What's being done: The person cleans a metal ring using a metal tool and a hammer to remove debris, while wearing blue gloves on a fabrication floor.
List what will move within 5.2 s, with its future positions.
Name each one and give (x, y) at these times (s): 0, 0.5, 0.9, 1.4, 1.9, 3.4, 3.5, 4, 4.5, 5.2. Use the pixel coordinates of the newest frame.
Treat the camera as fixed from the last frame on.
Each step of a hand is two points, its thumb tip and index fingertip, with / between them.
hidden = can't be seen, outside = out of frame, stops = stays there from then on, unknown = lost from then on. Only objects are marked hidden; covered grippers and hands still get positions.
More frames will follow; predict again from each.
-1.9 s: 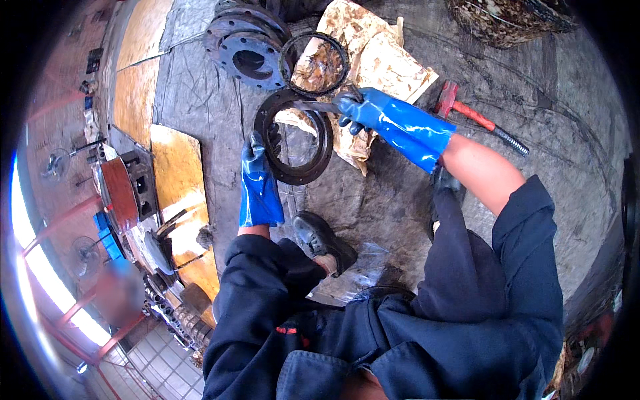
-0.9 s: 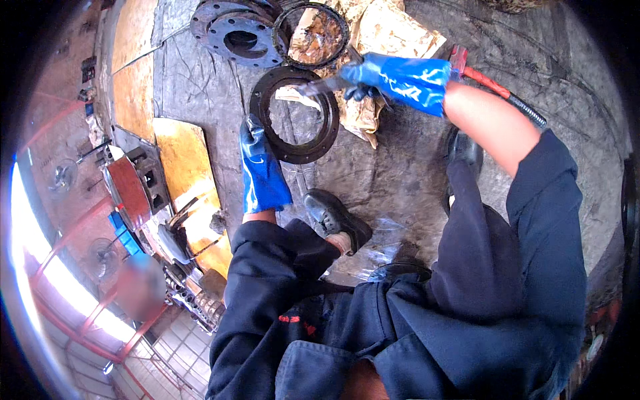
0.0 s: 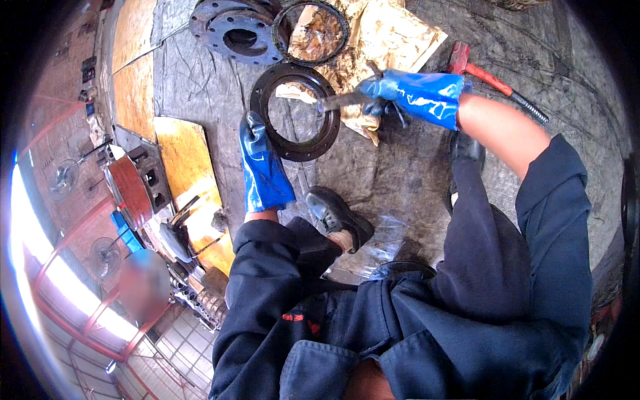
wide dark metal flange ring: (295, 112) (300, 104) (302, 106) (288, 117) (245, 264) (319, 305) (319, 305) (319, 305) hidden hidden
flat metal scraper with T-handle: (350, 99) (341, 91) hidden (498, 11) hidden hidden outside outside (376, 42) (321, 36)
left hand: (253, 113)/(264, 108) (260, 105)/(267, 104) (273, 105)/(284, 104) (266, 113)/(279, 116) (244, 265)/(249, 260) (321, 311)/(316, 309) (320, 312)/(316, 311) (221, 283)/(224, 285) (254, 192)/(234, 175) (241, 202)/(227, 183)
right hand: (375, 95)/(377, 109) (379, 86)/(361, 100) unknown

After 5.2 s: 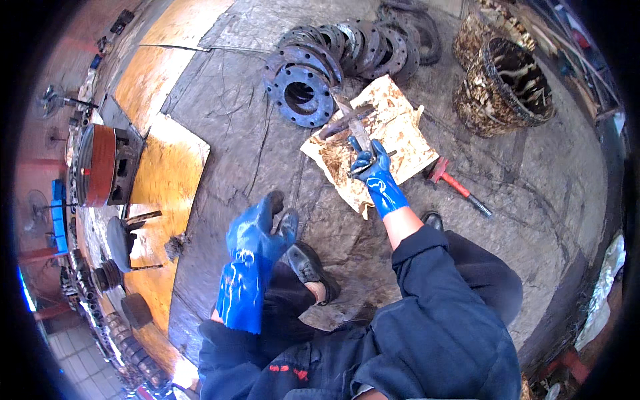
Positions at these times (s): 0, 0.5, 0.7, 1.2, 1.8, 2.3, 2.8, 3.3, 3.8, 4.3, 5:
thin greasy black metal ring: (346, 121) (335, 126) (303, 167) (273, 172) (279, 142) (281, 175) (273, 195) (264, 192) (244, 180) (216, 163) (203, 138)
flat metal scraper with T-handle: (355, 126) (352, 125) (334, 151) (310, 188) (345, 185) (289, 212) (300, 194) (328, 164) (344, 170) (334, 177) (298, 218)
left hand: (288, 215)/(277, 198) (267, 157)/(249, 139) (265, 140)/(246, 126) (258, 157)/(255, 156) (237, 159)/(244, 154) (256, 172)/(252, 159) (254, 182)/(250, 174) (224, 171)/(238, 174) (190, 176)/(208, 174) (157, 181)/(179, 171) (149, 171)/(173, 157)
right hand: (375, 138)/(352, 138) (388, 121)/(381, 133) (365, 142)/(341, 156) (341, 169)/(333, 182) (359, 204)/(346, 176) (350, 230)/(325, 218) (364, 212)/(327, 201) (368, 174)/(360, 155) (388, 169)/(372, 165) (376, 167)/(371, 172) (347, 215)/(311, 240)

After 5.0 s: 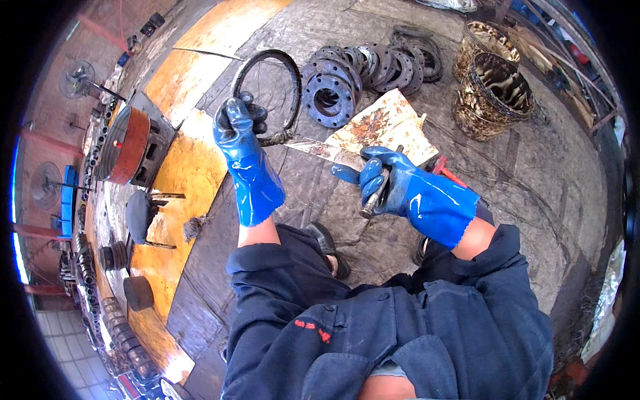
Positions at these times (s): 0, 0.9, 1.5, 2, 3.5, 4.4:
thin greasy black metal ring: (267, 98) (282, 93) (276, 114) (290, 113) (292, 116) (318, 104)
flat metal scraper with T-handle: (330, 153) (372, 84) (504, 111) (426, 92) (324, 156) (354, 92)
left hand: (234, 100)/(249, 100) (241, 110)/(252, 102) (248, 116)/(255, 115) (262, 110)/(270, 109) (256, 111)/(265, 110) (290, 128)/(294, 119)
right hand: (364, 151)/(337, 173) (416, 108)/(387, 116) (498, 129)/(502, 126) (455, 107)/(451, 102) (348, 154)/(340, 161) (386, 96)/(380, 103)

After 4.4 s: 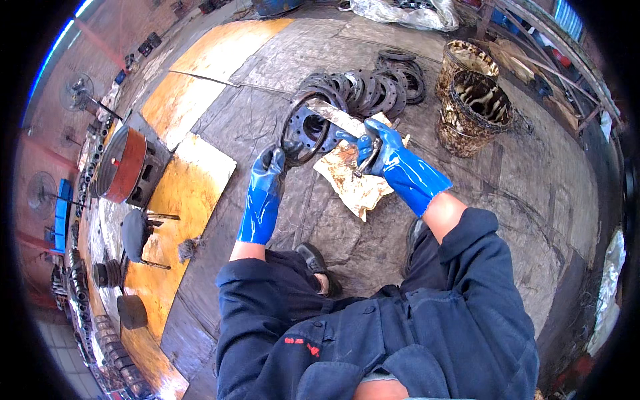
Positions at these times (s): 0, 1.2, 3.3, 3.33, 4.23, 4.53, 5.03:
thin greasy black metal ring: (306, 129) (274, 125) (265, 150) (264, 149) (245, 140) (242, 138) (272, 138)
flat metal scraper with T-handle: (338, 117) (339, 137) (333, 151) (333, 151) (319, 166) (312, 174) (335, 122)
left hand: (281, 152)/(285, 144) (270, 118)/(264, 116) (237, 147)/(243, 138) (237, 147)/(243, 137) (211, 152)/(217, 143) (210, 149)/(215, 141) (234, 145)/(241, 135)
right hand: (368, 120)/(362, 127) (344, 133)/(337, 134) (355, 142)/(353, 152) (356, 142)/(353, 152) (350, 159)/(333, 184) (349, 160)/(332, 184) (371, 123)/(358, 128)

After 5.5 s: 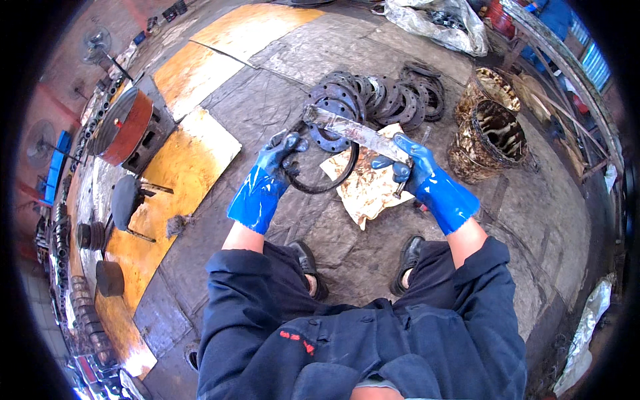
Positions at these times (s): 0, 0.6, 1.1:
thin greasy black metal ring: (320, 156) (309, 167) (308, 148)
flat metal scraper with T-handle: (357, 133) (494, 146) (489, 147)
left hand: (294, 138)/(298, 135) (304, 160)/(302, 149) (285, 142)/(288, 135)
right hand: (397, 134)/(381, 137) (490, 159)/(493, 158) (486, 166)/(486, 164)

